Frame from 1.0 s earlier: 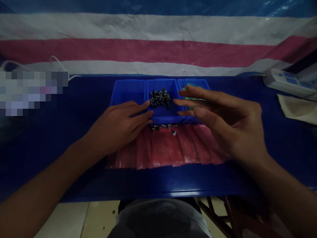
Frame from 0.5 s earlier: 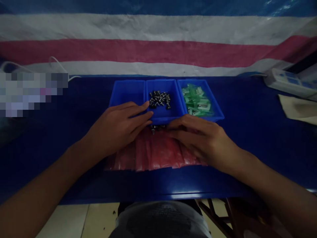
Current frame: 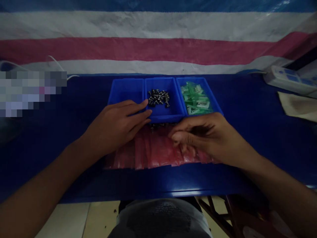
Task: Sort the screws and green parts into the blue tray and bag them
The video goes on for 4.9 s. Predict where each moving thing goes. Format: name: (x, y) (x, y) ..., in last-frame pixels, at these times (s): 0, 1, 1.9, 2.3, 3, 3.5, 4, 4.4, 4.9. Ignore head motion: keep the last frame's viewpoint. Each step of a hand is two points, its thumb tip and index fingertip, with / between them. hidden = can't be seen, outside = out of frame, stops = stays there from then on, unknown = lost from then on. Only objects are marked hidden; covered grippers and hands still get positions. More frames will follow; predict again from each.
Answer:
right hand: (166, 136)/(169, 141) (177, 131)/(174, 136) (170, 137)/(165, 136) (183, 123)/(172, 103) (169, 139)/(156, 132) (167, 138)/(160, 135) (169, 137)/(157, 137) (190, 116)/(183, 85) (169, 137)/(161, 140)

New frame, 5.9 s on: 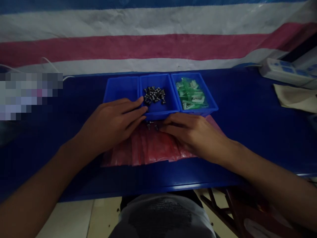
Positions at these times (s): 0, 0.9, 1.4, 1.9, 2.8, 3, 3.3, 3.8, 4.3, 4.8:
right hand: (167, 132)/(160, 137) (173, 123)/(156, 121) (163, 133)/(156, 135) (162, 133)/(155, 128) (163, 131)/(157, 133) (162, 132)/(160, 137) (162, 134)/(156, 132) (154, 134)/(147, 133) (162, 127)/(156, 122) (163, 130)/(153, 124)

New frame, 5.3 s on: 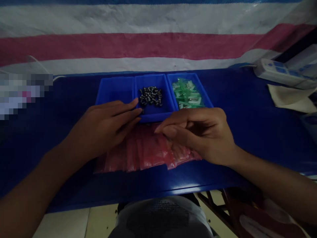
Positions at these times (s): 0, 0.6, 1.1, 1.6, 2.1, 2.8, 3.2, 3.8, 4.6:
small black screw: hidden hidden (163, 137) (163, 126) hidden hidden hidden hidden hidden
right hand: (157, 131)/(155, 132) (146, 131)/(148, 134) (160, 139)/(158, 142) (160, 136)/(155, 122) (173, 93)/(165, 83) (176, 121)/(170, 117) (161, 112)/(160, 111) (149, 93)/(142, 95) (154, 104)/(143, 112)

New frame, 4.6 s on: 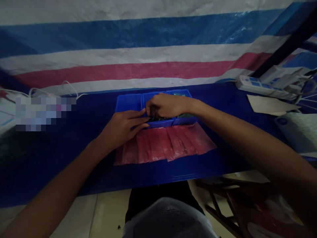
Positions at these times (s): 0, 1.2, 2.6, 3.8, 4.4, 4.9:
pink zip bag of parts: (202, 138) (198, 139) (157, 97) (155, 100) (155, 107) (157, 100)
left hand: (147, 124)/(149, 120) (146, 124)/(151, 120) (140, 107)/(137, 98) (133, 102)/(128, 93) (136, 115)/(130, 110) (118, 111)/(106, 105)
right hand: (158, 112)/(149, 118) (189, 140)/(195, 144) (172, 106)/(171, 104) (170, 103)/(172, 104) (178, 110)/(173, 104) (178, 113)/(174, 102)

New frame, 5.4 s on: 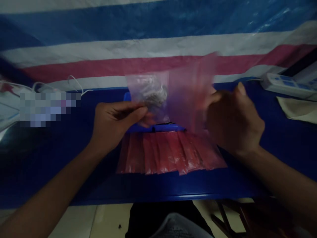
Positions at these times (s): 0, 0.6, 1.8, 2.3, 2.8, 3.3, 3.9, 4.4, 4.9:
pink zip bag of parts: (171, 94) (171, 118) (139, 107) stops
pink zip bag of parts: (211, 153) (211, 153) (211, 153) (211, 153) (211, 153) (203, 146) (161, 89) (118, 80) (127, 88)
left hand: (154, 109)/(149, 106) (167, 119)/(167, 114) (152, 128)/(151, 104) (152, 127)/(152, 102) (156, 130)/(156, 105) (157, 127)/(160, 113) (153, 110)/(145, 100) (139, 97)/(132, 92) (147, 105)/(147, 105)
right hand: (217, 86)/(192, 112) (179, 114)/(182, 108) unknown

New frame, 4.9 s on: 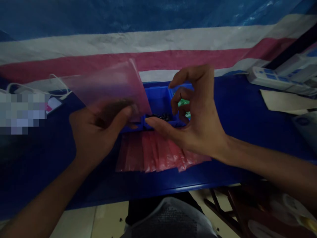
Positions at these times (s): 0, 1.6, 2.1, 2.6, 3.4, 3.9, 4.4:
pink zip bag of parts: (110, 91) (167, 107) (166, 107) (151, 114) (130, 107) (133, 112) (133, 112)
pink zip bag of parts: (196, 157) (196, 157) (196, 157) (196, 157) (194, 148) (199, 143) (194, 123)
left hand: (134, 107)/(134, 107) (135, 116)/(124, 100) (138, 112)/(134, 108) (148, 117)/(149, 118) (139, 119)/(140, 108) (146, 123)/(153, 105) (158, 148)/(151, 107)

